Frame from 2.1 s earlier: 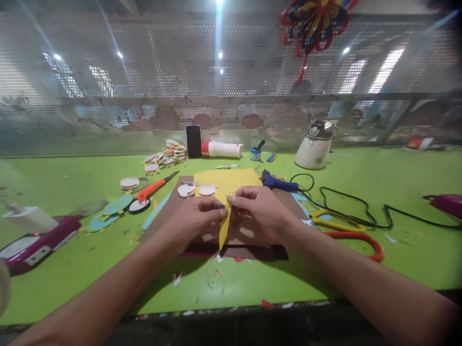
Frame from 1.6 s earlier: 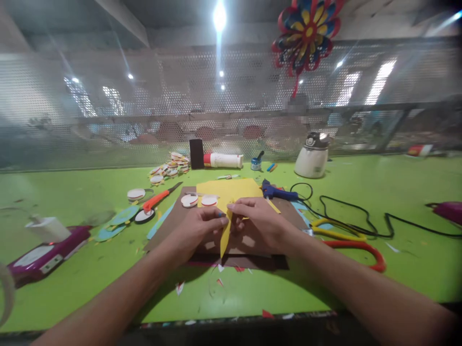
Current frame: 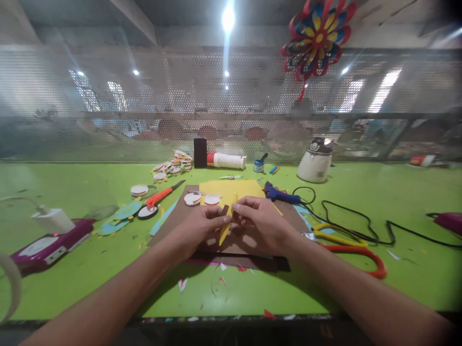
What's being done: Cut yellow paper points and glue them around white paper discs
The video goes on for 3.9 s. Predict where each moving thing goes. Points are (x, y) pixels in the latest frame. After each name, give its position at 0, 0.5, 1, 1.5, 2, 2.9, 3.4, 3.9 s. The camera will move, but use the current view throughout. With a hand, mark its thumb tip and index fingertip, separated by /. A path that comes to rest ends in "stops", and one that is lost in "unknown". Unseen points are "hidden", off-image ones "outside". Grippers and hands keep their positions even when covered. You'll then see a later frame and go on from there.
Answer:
yellow paper point with brown tab: (227, 223) (230, 216) (247, 192) (247, 200) (244, 202) (238, 201) (250, 188) (241, 197)
white paper disc: (212, 199) (212, 199) (212, 199) (212, 199) (212, 201) (224, 204) (227, 196) (227, 200)
left hand: (236, 220)/(233, 224) (237, 223)/(235, 229) (221, 205)/(219, 210) (185, 185)/(183, 181) (212, 189)/(211, 186) (218, 199)/(216, 196) (222, 200)/(222, 194) (228, 198)/(224, 198)
right hand: (231, 207)/(236, 216) (234, 205)/(239, 215) (250, 186)/(253, 193) (247, 194)/(253, 201) (246, 196)/(250, 204) (244, 192)/(245, 197) (257, 179)/(258, 183) (246, 191)/(245, 193)

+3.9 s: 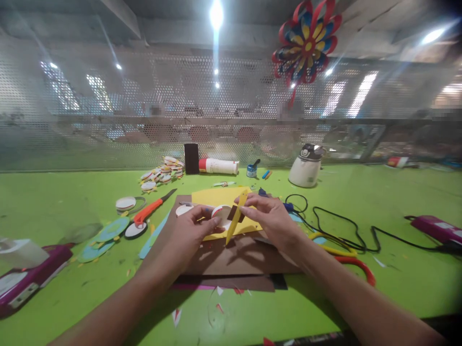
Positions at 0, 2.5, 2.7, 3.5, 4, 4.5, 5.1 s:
yellow paper point with brown tab: (237, 217) (241, 217) (239, 219) (242, 214) (236, 216) (234, 228) (234, 228)
white paper disc: (183, 210) (183, 210) (183, 210) (204, 202) (226, 214) (228, 221) (230, 227)
white paper disc: (222, 217) (210, 216) stops
left hand: (223, 217)/(219, 215) (193, 209)/(194, 199) (177, 206)/(170, 209) (195, 203)/(195, 205) (227, 218)/(229, 210) (229, 225)/(236, 216) (236, 227)/(237, 223)
right hand: (242, 210)/(240, 213) (245, 209)/(247, 207) (242, 211)/(244, 211) (247, 205)/(249, 207) (239, 216)/(242, 219) (239, 217)/(238, 219) (233, 220)/(235, 201)

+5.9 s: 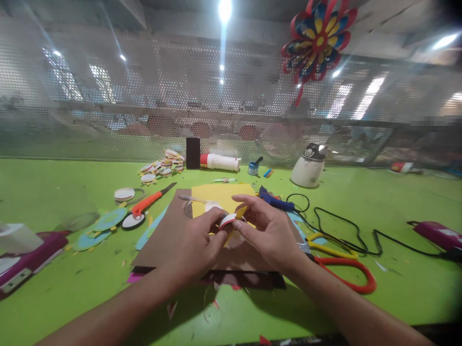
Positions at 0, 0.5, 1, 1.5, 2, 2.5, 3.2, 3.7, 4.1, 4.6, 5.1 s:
yellow paper point with brown tab: (235, 223) (224, 225) (223, 236) (220, 236) (219, 241) (218, 240) (172, 227) (172, 232) stops
white paper disc: (229, 221) (224, 220) (225, 224) (222, 226) (224, 227) (220, 229) (176, 223) (172, 225) stops
left hand: (227, 227)/(231, 227) (229, 216)/(227, 215) (231, 218)/(231, 217) (235, 233)/(232, 215) (232, 221)/(231, 215) (229, 232)/(233, 219) (173, 216)/(172, 220) unknown
right hand: (235, 224)/(232, 201) (237, 212)/(234, 198) (233, 215)/(230, 209) (233, 217)/(227, 215) (231, 217)/(227, 213) (228, 220)/(226, 215) (239, 209)/(237, 210) (240, 210)/(236, 212) (238, 213)/(232, 216) (226, 239)/(223, 232) (228, 237)/(222, 240)

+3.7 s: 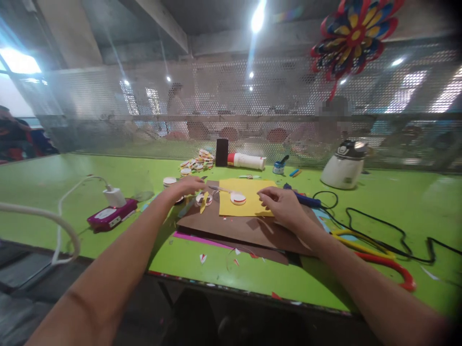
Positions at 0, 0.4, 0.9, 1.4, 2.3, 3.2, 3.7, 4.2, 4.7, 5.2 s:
small yellow paper strip: hidden hidden hidden hidden hidden hidden hidden hidden (216, 195) (258, 204)
right hand: (261, 195)/(257, 197) (259, 195)/(254, 198) (246, 208)/(245, 204) (248, 207)/(244, 212) (250, 217)/(243, 221) (271, 328)/(227, 304) (257, 285)/(232, 271) (254, 280)/(231, 261) (245, 214)/(244, 221) (261, 189)/(264, 199)

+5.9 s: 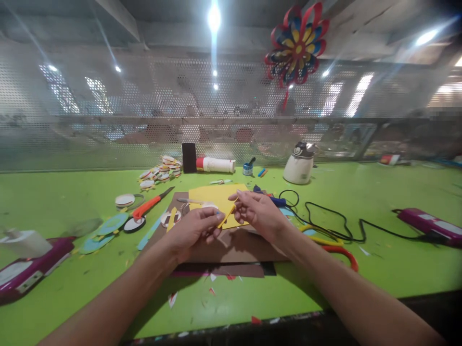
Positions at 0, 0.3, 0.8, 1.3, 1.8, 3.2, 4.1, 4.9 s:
small yellow paper strip: (228, 213) (226, 217) (223, 218) (227, 208) (221, 212) (215, 210) (218, 210) (227, 218)
large scissors with red and yellow handles: (318, 242) (318, 242) (318, 242) (318, 242) (302, 242) (257, 250) (258, 253) (273, 218)
left hand: (228, 216)/(220, 225) (227, 216)/(222, 225) (226, 211)/(224, 222) (226, 214)/(221, 216) (226, 213)/(221, 217) (216, 204)/(216, 208) (218, 206)/(217, 210) (226, 219)/(228, 223)
right hand: (237, 193)/(232, 202) (232, 196)/(235, 218) (226, 207)/(233, 222) (238, 202)/(240, 213) (341, 258)/(312, 239) (246, 259)/(241, 241) (247, 265)/(244, 252) (255, 232)/(257, 217)

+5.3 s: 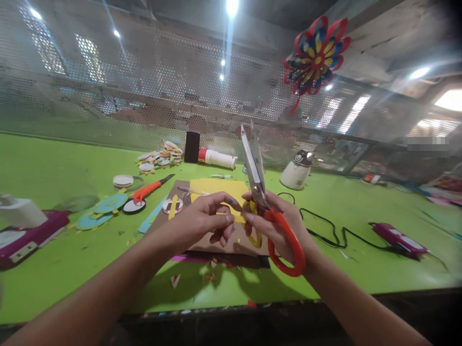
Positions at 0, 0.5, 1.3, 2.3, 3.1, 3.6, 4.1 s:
small yellow paper strip: (236, 215) (227, 212) (233, 210) (185, 164) (197, 173) (228, 195) (235, 202)
large scissors with red and yellow handles: (263, 204) (249, 196) (263, 196) (241, 211) (255, 205) (263, 200) (266, 193)
left hand: (241, 218)/(242, 216) (228, 211)/(232, 202) (235, 203)/(232, 208) (192, 165)/(191, 169) (202, 172)/(201, 176) (228, 195)/(227, 202) (231, 199)/(235, 197)
right hand: (244, 216)/(244, 200) (234, 215)/(233, 198) (243, 204)/(245, 193) (238, 223)/(235, 227) unknown

